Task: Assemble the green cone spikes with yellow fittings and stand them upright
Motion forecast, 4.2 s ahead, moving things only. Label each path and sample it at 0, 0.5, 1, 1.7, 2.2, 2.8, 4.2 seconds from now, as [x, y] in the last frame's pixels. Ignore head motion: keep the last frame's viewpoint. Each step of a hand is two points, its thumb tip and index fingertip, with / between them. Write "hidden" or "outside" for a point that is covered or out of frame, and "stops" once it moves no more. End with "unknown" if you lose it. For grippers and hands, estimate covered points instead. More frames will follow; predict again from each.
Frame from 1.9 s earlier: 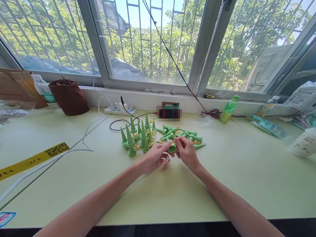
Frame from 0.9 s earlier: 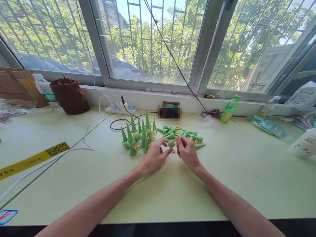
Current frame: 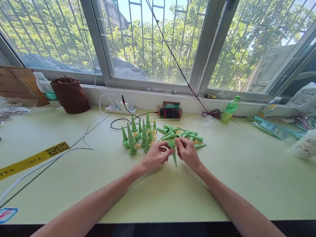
green cone spike: [173, 151] [174, 147] [174, 145] [172, 145] [172, 146] [175, 145] [174, 147]
left hand: [178, 151]/[171, 154] [174, 151]/[177, 149] [170, 145]/[170, 142] [177, 148]/[172, 155] [174, 151]/[174, 149] [174, 141]/[178, 156] [174, 151]/[177, 146]

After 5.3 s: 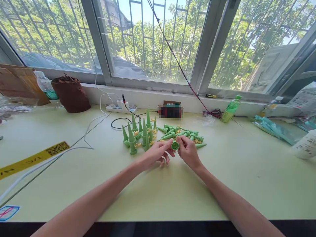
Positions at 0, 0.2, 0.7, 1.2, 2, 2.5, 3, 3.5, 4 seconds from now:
left hand: [175, 140]/[174, 153] [175, 141]/[175, 150] [178, 152]/[173, 151] [174, 150]/[176, 146] [174, 140]/[176, 153] [178, 148]/[172, 154] [178, 150]/[170, 153] [176, 150]/[176, 148] [170, 145]/[171, 141]

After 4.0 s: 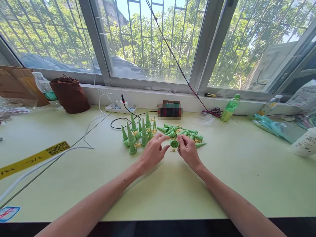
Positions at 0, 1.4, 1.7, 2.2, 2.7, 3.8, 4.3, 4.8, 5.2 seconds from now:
left hand: [169, 145]/[171, 141] [173, 149]/[175, 142] [173, 140]/[173, 150] [174, 142]/[174, 153] [176, 149]/[176, 147] [177, 149]/[175, 151] [177, 151]/[173, 150] [176, 148]/[177, 143] [176, 150]/[178, 146]
right hand: [178, 136]/[179, 145] [176, 137]/[177, 146] [181, 134]/[182, 143] [177, 138]/[178, 146] [175, 136]/[181, 146] [175, 138]/[178, 147] [175, 138]/[177, 146] [170, 146]/[174, 149] [171, 147]/[175, 152]

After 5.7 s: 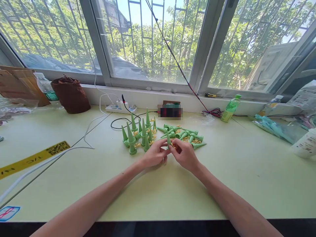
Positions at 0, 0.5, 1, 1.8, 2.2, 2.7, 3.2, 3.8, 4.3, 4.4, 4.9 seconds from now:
left hand: [176, 150]/[177, 146] [170, 144]/[169, 142] [167, 148]/[165, 146] [166, 146]/[167, 143] [165, 145]/[166, 142] [168, 145]/[167, 146] [169, 144]/[168, 145] stops
right hand: [170, 146]/[173, 151] [175, 144]/[173, 144] [176, 148]/[172, 150] [176, 145]/[173, 144] [175, 146]/[173, 144] [173, 147]/[171, 145] stops

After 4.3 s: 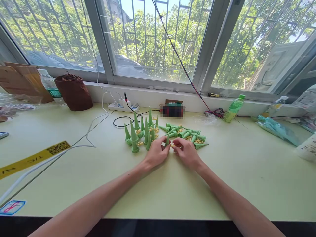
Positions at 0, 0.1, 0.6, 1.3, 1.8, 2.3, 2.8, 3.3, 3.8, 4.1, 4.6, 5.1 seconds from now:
right hand: [173, 146]/[171, 145] [173, 146]/[171, 145] [173, 147]/[172, 145] [173, 144]/[172, 145] [174, 143]/[173, 148] [173, 143]/[173, 149] [173, 144]/[173, 148] [172, 144]/[172, 146] [174, 142]/[176, 151] [173, 142]/[174, 148] [174, 142]/[176, 152] [174, 143]/[175, 150]

